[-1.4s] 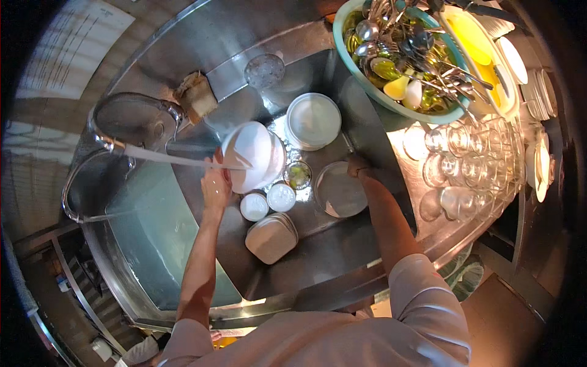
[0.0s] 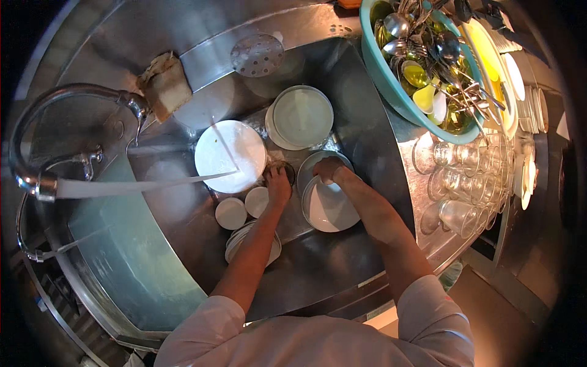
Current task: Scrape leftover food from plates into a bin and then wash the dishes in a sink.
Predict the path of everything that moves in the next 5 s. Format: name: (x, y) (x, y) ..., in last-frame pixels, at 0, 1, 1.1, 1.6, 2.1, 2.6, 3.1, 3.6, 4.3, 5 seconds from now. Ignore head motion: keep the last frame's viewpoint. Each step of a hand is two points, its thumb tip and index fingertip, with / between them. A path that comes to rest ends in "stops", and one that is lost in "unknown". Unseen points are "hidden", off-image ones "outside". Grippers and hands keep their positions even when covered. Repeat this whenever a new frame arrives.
round white plate: (331, 204) (295, 174) (336, 185) stops
square white bowl: (530, 178) (530, 178) (530, 178) (530, 178) (530, 178) (530, 178) (530, 178) (527, 169) (538, 182) (480, 227)
round white plate with food stains: (527, 193) (527, 193) (527, 193) (527, 193) (527, 193) (527, 193) (527, 193) (527, 193) (527, 193) (523, 180)
metal fork: hidden hidden hidden hidden hidden (539, 213) (539, 213) (539, 213) (539, 213) (526, 187)
clump of green food scraps: (281, 172) (278, 175) (277, 175) (456, 266) hidden hidden hidden hidden hidden hidden
small food scraps: hidden hidden hidden (519, 235) (519, 235) (519, 235) (520, 225) (520, 214) (506, 258) hidden
left hand: (284, 178)/(281, 168) (246, 163)/(246, 166) (281, 173)/(278, 172) (461, 278)/(465, 272) (472, 242)/(477, 235) (498, 247)/(498, 242) (510, 220)/(508, 214) (519, 159)/(513, 156) (532, 171)/(529, 167) (458, 293)/(452, 271)
right hand: (328, 176)/(315, 176) (300, 186)/(294, 168) (367, 257)/(364, 236) (441, 301)/(444, 293) (387, 320)/(385, 318) (505, 231)/(504, 233) (510, 205)/(508, 204) (508, 210)/(505, 208) (496, 239)/(495, 238) (512, 184)/(510, 181)

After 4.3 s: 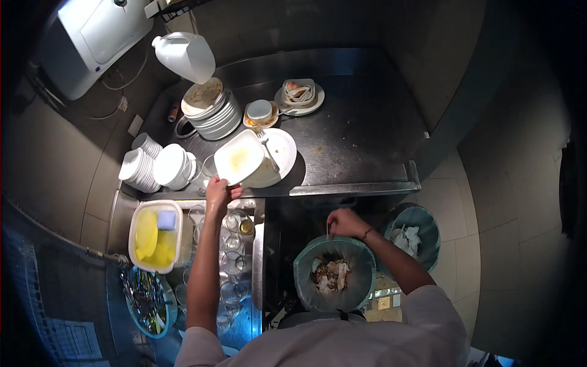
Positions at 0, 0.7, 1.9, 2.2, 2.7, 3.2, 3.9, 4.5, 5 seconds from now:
square white bowl: (239, 158) (176, 356) (205, 366) outside outside hidden hidden (198, 359) (191, 353)
round white plate with food stains: (272, 157) (268, 149) outside outside outside outside outside (228, 366) (226, 355)
metal fork: (269, 151) (270, 153) outside outside outside outside outside outside (202, 366)
left hand: (223, 182)/(226, 179) outside outside outside outside outside outside (198, 365)/(197, 364) outside
right hand: (328, 216)/(329, 214) (289, 153)/(289, 152) outside/(214, 359) outside/(199, 364) outside (208, 366)/(211, 362) outside outside (227, 365)/(224, 366)

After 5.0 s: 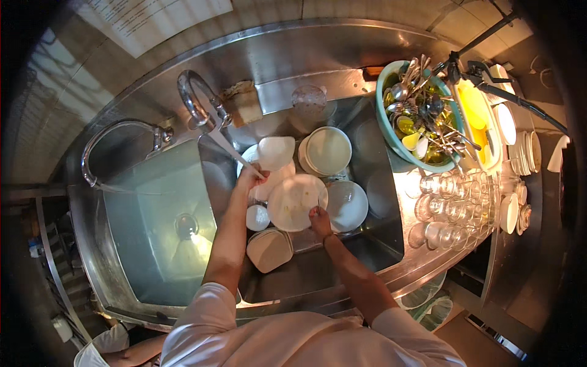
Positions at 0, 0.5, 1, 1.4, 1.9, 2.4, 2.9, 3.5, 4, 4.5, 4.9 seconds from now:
square white bowl: (276, 153) (265, 229) (279, 262) stops
round white plate with food stains: (298, 203) (342, 213) stops
metal fork: (318, 204) (317, 189) (430, 282) (425, 318) (419, 325) (440, 279) (320, 330) (242, 181) (235, 170) (233, 149) (238, 148)
round white soup bowl: (509, 213) (509, 213) (509, 213) (509, 213) (509, 213) (509, 213) (498, 194) (505, 264) (472, 232) (473, 201) (478, 208)
large metal spoon: hidden hidden hidden (509, 207) (509, 207) (509, 207) (496, 196) (501, 271) (467, 246) (467, 201) (470, 206)
left hand: (228, 169)/(230, 172) (246, 217)/(245, 218) (440, 263)/(441, 255) (434, 295)/(437, 288) (453, 286)/(460, 279) (449, 268)/(445, 270) (318, 316)/(316, 309) (223, 161)/(231, 161) (226, 128)/(230, 135) (217, 125)/(220, 127) (213, 137)/(212, 133)
right hand: (288, 212)/(287, 211) (320, 199)/(312, 201) (428, 291)/(424, 288) (421, 327)/(418, 323) (415, 331)/(416, 325) (483, 246)/(481, 241) (494, 200)/(491, 196) (497, 277)/(494, 270) (459, 248)/(454, 248) (472, 216)/(465, 216) (479, 209)/(483, 205)

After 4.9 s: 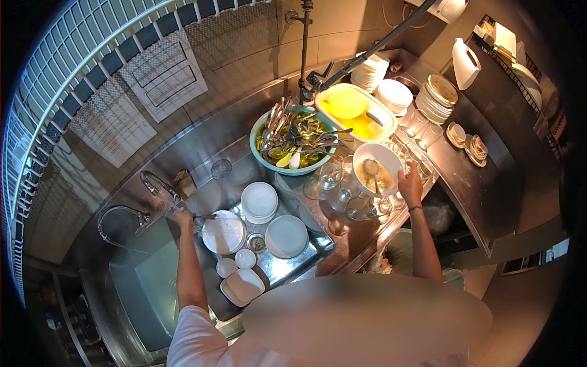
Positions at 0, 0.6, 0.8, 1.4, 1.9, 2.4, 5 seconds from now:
metal fork: (197, 217) (266, 136) hidden hidden hidden hidden hidden
round white soup bowl: (378, 170) (377, 171) (377, 171) (377, 171) (377, 171) (377, 171) (247, 254)
large metal spoon: (372, 173) (379, 160) (380, 150) (191, 216) (203, 224) (308, 152) (299, 159)
left hand: (178, 212)/(177, 210) (264, 149)/(260, 147) (270, 163)/(264, 155) (165, 219)/(172, 215) (175, 263)/(180, 262) (231, 250)/(234, 251) (276, 294)/(274, 291)
right hand: (392, 171)/(397, 166) (388, 178)/(385, 170) (389, 176)/(387, 168) (204, 224)/(201, 226) (222, 229)/(217, 226) (339, 141)/(345, 131) (259, 262)/(258, 265)

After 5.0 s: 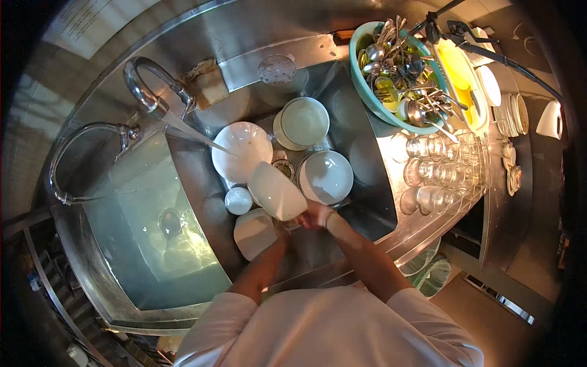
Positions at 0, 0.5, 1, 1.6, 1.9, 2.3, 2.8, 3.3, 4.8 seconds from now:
round white soup bowl: (277, 191) (224, 161) (248, 151) (233, 155) (230, 159) (228, 157) (228, 157) hidden hidden
stack of round white bowls: (305, 121) (305, 121) (305, 121) (305, 121) (290, 127) (297, 127) (260, 137) (236, 151) (307, 123)
left hand: (295, 241)/(292, 236) (158, 259)/(157, 255) (224, 188)/(230, 191) (229, 172)/(228, 167) (238, 168)/(242, 170) (236, 176)/(233, 180) (252, 147)/(229, 136) (217, 161)/(226, 157) (288, 151)/(292, 157)
right hand: (292, 208)/(290, 211) (247, 178)/(245, 171) (258, 179)/(255, 168) (298, 137)/(297, 140) (305, 140)/(304, 140) (317, 141)/(317, 140) (283, 148)/(284, 138) (252, 164)/(256, 151) (348, 220)/(335, 200)

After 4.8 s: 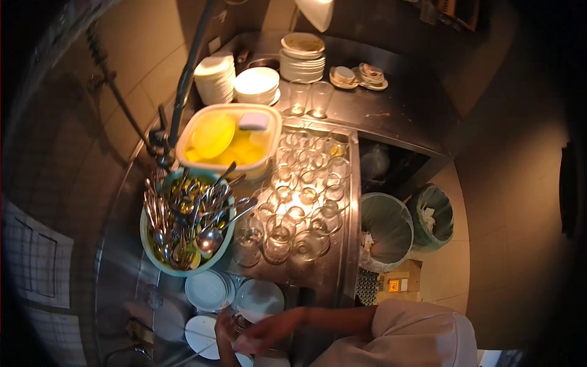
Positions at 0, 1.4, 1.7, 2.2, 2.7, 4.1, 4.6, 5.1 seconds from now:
small white rice bowl: (344, 74) (358, 85) (370, 106) (322, 157) (303, 179) (192, 353) stops
square dish with orange sauce: (343, 83) (354, 94) (372, 116) (334, 166) (318, 184) (276, 259) stops
sauce-stained metal utensil: (359, 83) (375, 90) (389, 102) (351, 135) (334, 151) (292, 241) stops
left hand: (227, 306)/(234, 305) outside (244, 291)/(232, 289) (303, 151)/(296, 149) (287, 180)/(279, 184) (198, 346)/(200, 337) (198, 349)/(200, 350) (199, 353)/(201, 347)
right hand: (270, 336)/(251, 332) (364, 96)/(361, 98) (384, 116)/(378, 116) (345, 159)/(333, 156) (327, 175)/(314, 170) (183, 359)/(168, 346) (181, 359)/(177, 351) (185, 360)/(173, 347)

